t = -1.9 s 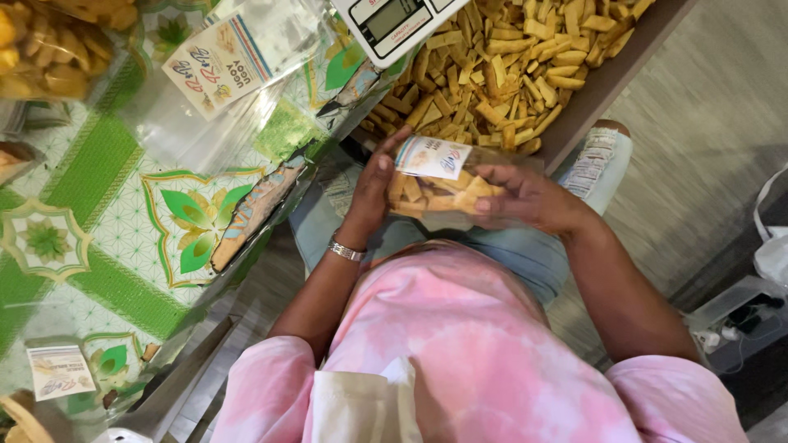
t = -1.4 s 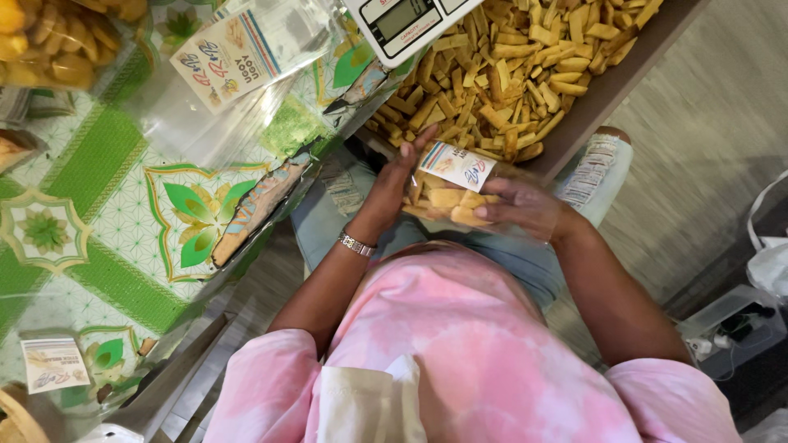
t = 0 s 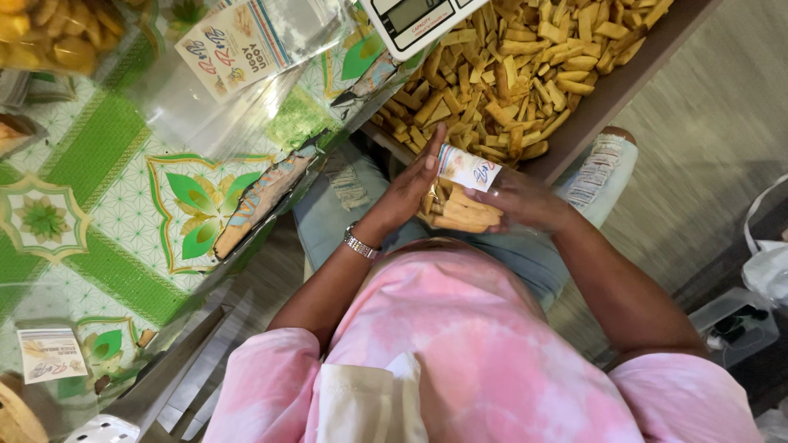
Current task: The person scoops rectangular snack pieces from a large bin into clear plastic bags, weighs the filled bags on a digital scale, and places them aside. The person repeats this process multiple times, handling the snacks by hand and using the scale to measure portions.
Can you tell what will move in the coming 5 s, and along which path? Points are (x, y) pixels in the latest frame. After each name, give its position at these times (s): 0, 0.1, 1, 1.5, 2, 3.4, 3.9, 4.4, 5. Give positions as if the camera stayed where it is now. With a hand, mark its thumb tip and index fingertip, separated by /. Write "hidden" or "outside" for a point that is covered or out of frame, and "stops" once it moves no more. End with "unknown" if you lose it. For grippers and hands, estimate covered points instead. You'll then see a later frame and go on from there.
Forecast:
clear labeled plastic bag of snack sticks: (474, 194) (478, 195) (462, 196) (460, 194) (473, 194) (457, 186) (460, 184) stops
left hand: (435, 160)/(440, 126) (427, 155)/(430, 122) (416, 167)/(435, 148) (416, 153)/(438, 139) (436, 172)/(444, 135) (393, 139)/(428, 132) (412, 143)/(435, 139) (411, 140)/(437, 138) (419, 146)/(438, 132)
right hand: (472, 195)/(467, 187) (469, 196)/(462, 174) (482, 212)/(466, 200) (466, 208)/(465, 216) (476, 203)/(464, 215) (483, 200)/(477, 179) (473, 200)/(465, 183) (484, 192)/(482, 182) (469, 197)/(462, 176)

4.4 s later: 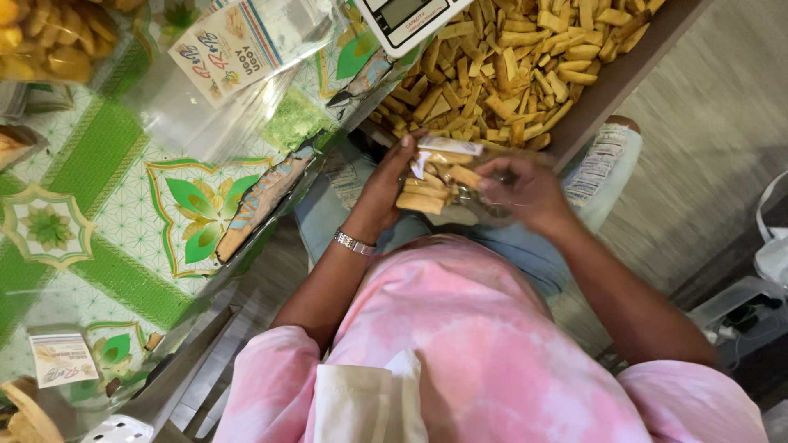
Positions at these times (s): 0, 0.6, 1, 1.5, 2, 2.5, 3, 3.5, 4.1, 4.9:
clear labeled plastic bag of snack sticks: (456, 180) (461, 180) (465, 187) (462, 183) (413, 168) (401, 160) (402, 155) stops
left hand: (406, 136)/(433, 132) (413, 141)/(434, 125) (430, 155)/(441, 132) (420, 151)/(436, 136) (343, 147)/(369, 129) (337, 148)/(364, 137) (337, 144)/(365, 135) stops
right hand: (482, 185)/(481, 175) (467, 191)/(459, 169) (458, 192)/(451, 181) (462, 190)/(454, 190) (594, 67)/(589, 61) (501, 107)/(510, 97) (488, 151)/(498, 119) (484, 155)/(483, 134) (482, 192)/(496, 173) (494, 186)/(491, 157)

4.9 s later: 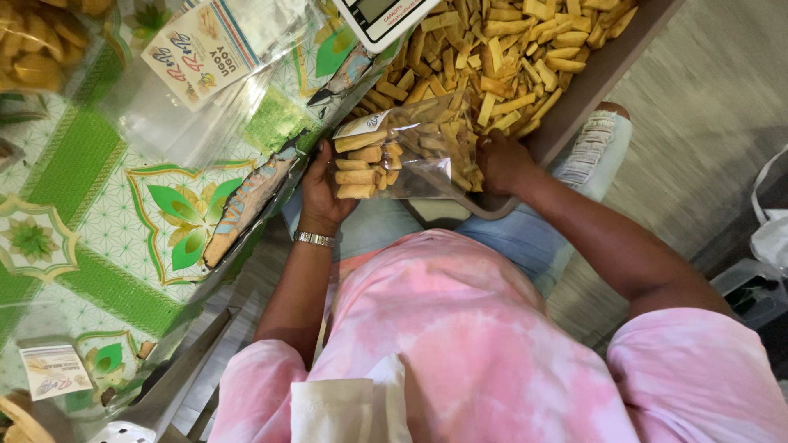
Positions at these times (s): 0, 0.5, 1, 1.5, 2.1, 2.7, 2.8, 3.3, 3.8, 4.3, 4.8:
clear labeled plastic bag of snack sticks: (394, 151) (402, 152) (432, 168) (434, 167) (450, 179) (446, 180) (449, 181) (435, 174) (441, 177) (440, 171) (450, 182)
handful of rectangular snack pieces: hidden (501, 128) (463, 174) (461, 159) hidden hidden hidden hidden hidden hidden hidden
left hand: (324, 142)/(350, 129) (331, 141)/(359, 131) (367, 148)/(390, 121) (363, 138)/(393, 124) (399, 146)/(423, 127) (395, 142)/(419, 128) (400, 144)/(420, 128) (381, 137)/(407, 124) (375, 139)/(406, 127) (375, 139)/(403, 125) (402, 147)/(421, 128)
right hand: (486, 181)/(482, 151) (495, 152)/(501, 116) (463, 200)/(459, 137) (486, 165)/(478, 140) (453, 197)/(446, 178) (456, 201)/(446, 183) (450, 204)/(447, 186) (471, 181)/(466, 165) (468, 206)/(461, 171) (478, 194)/(466, 177) (465, 193)/(450, 197)

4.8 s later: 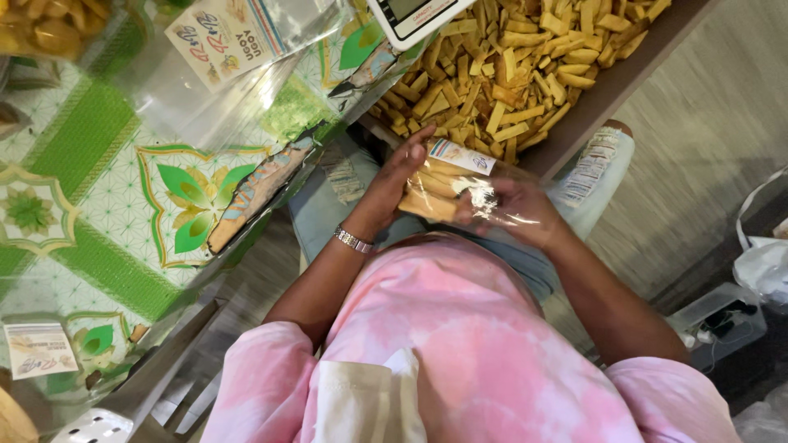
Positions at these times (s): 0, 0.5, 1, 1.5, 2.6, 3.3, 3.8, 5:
left hand: (419, 145)/(436, 129) (435, 149)/(445, 120) (411, 157)/(419, 116) (399, 145)/(419, 119) (421, 167)/(434, 125) (432, 179)/(445, 134) (381, 143)/(423, 117) (413, 142)/(439, 125)
right hand: (476, 197)/(459, 199) (473, 193)/(473, 170) (487, 214)/(487, 185) (495, 199)/(483, 183) (484, 185)/(489, 164) (497, 180)/(482, 166) (495, 205)/(490, 184) (486, 190)/(484, 172)

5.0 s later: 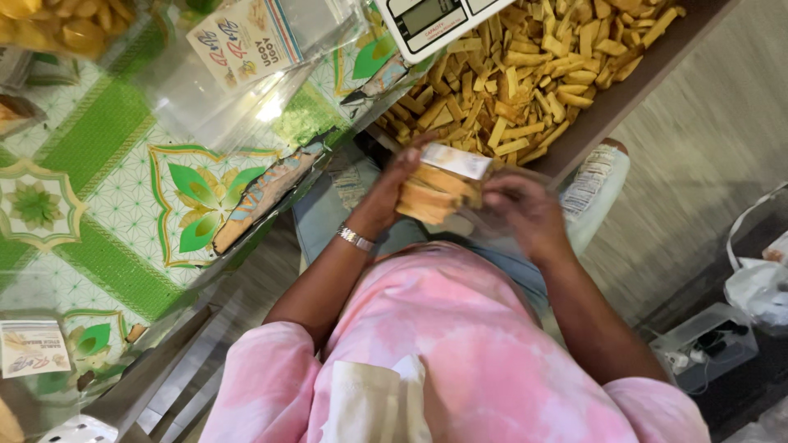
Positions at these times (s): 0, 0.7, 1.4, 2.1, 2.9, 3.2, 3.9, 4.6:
clear labeled plastic bag of snack sticks: (453, 187) (462, 166) (468, 181) (469, 173) (468, 182) (473, 181) (478, 189) (481, 190)
left hand: (417, 152)/(441, 137) (418, 134)/(448, 136) (441, 142)/(470, 159) (419, 127)/(433, 102) (441, 136)/(449, 122) (445, 138)/(444, 118) (455, 155)/(462, 129) (454, 175)/(473, 142)
right hand: (486, 200)/(484, 183) (494, 180)/(491, 172) (479, 200)/(474, 182) (516, 191)/(515, 175) (469, 216)/(467, 204) (471, 203)/(464, 175) (476, 203)/(473, 188) (475, 226)/(467, 210)

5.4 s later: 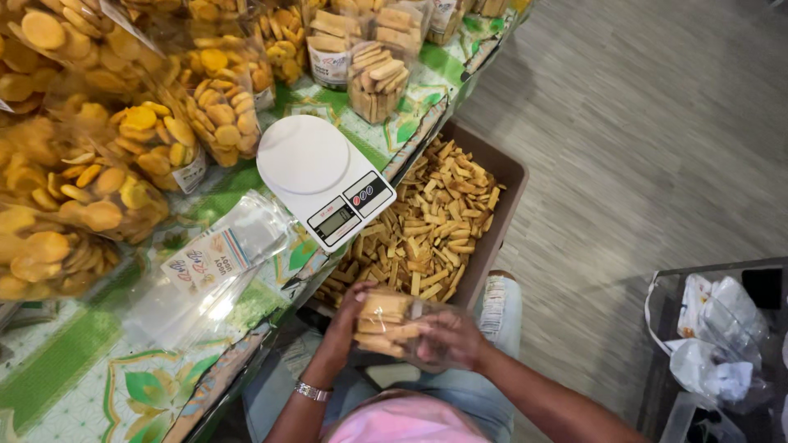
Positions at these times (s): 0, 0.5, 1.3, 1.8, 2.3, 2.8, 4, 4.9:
clear labeled plastic bag of snack sticks: (398, 326) (405, 285) (399, 307) (404, 312) (403, 318) stops
left hand: (362, 292)/(377, 284) (365, 304)/(360, 249) (361, 304)/(369, 260) (374, 313)/(378, 266) (377, 313)/(379, 266) (369, 306)/(377, 269) (372, 316)/(371, 273) (380, 304)/(385, 276)
right hand: (420, 328)/(409, 327) (436, 280)/(431, 290) (421, 321)/(416, 309) (415, 314)/(407, 303) (417, 317)/(406, 305) (424, 318)/(412, 312) (434, 328)/(438, 316) (425, 324)/(429, 324)

